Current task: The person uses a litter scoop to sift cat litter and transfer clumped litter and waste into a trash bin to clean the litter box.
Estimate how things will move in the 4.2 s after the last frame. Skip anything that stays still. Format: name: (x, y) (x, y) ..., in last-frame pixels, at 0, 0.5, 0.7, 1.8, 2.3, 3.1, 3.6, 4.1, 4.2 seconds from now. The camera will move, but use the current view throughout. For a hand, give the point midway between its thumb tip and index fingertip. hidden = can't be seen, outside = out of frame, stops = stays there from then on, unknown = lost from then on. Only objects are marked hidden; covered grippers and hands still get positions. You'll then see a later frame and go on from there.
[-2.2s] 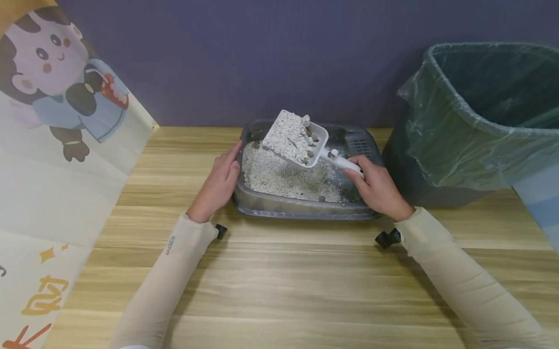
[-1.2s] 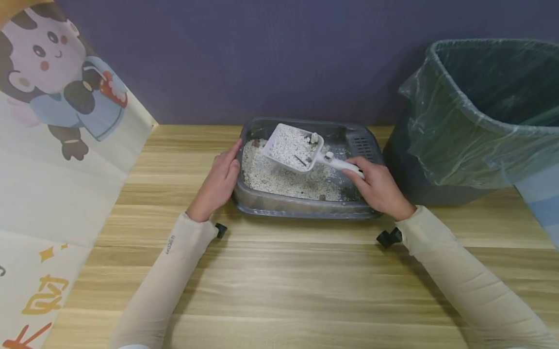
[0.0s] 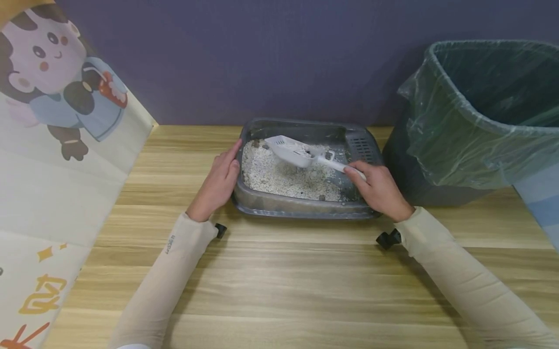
white slotted litter scoop: (302, 156) (308, 151) (307, 150) (310, 150) (305, 156) (311, 149) (412, 68) (553, 78) hidden
right hand: (348, 170) (349, 166) (349, 168) (350, 165) (350, 169) (356, 163) (510, 90) outside unknown

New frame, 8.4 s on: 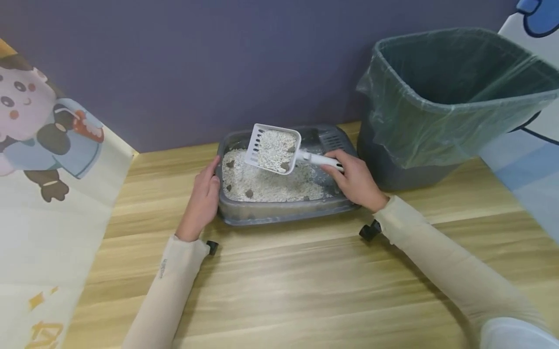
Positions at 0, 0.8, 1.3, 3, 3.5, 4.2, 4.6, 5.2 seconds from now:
white slotted litter scoop: (286, 152) (283, 157) (282, 161) hidden hidden (289, 176) (263, 188) (259, 183)

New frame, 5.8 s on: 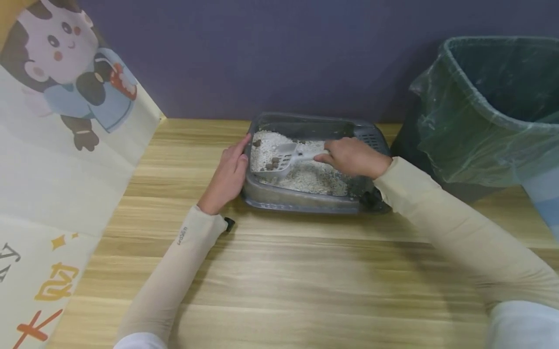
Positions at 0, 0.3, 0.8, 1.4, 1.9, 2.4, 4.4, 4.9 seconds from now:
white slotted litter scoop: (283, 158) (282, 152) (285, 142) (312, 137) (316, 139) (320, 140) hidden hidden
right hand: (323, 158) (321, 149) (325, 149) (362, 164) (363, 162) (365, 161) unknown

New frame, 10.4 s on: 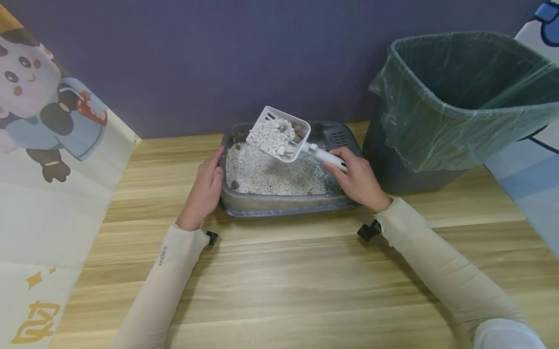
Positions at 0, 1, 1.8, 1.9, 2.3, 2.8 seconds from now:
white slotted litter scoop: (291, 140) (295, 141) (294, 152) stops

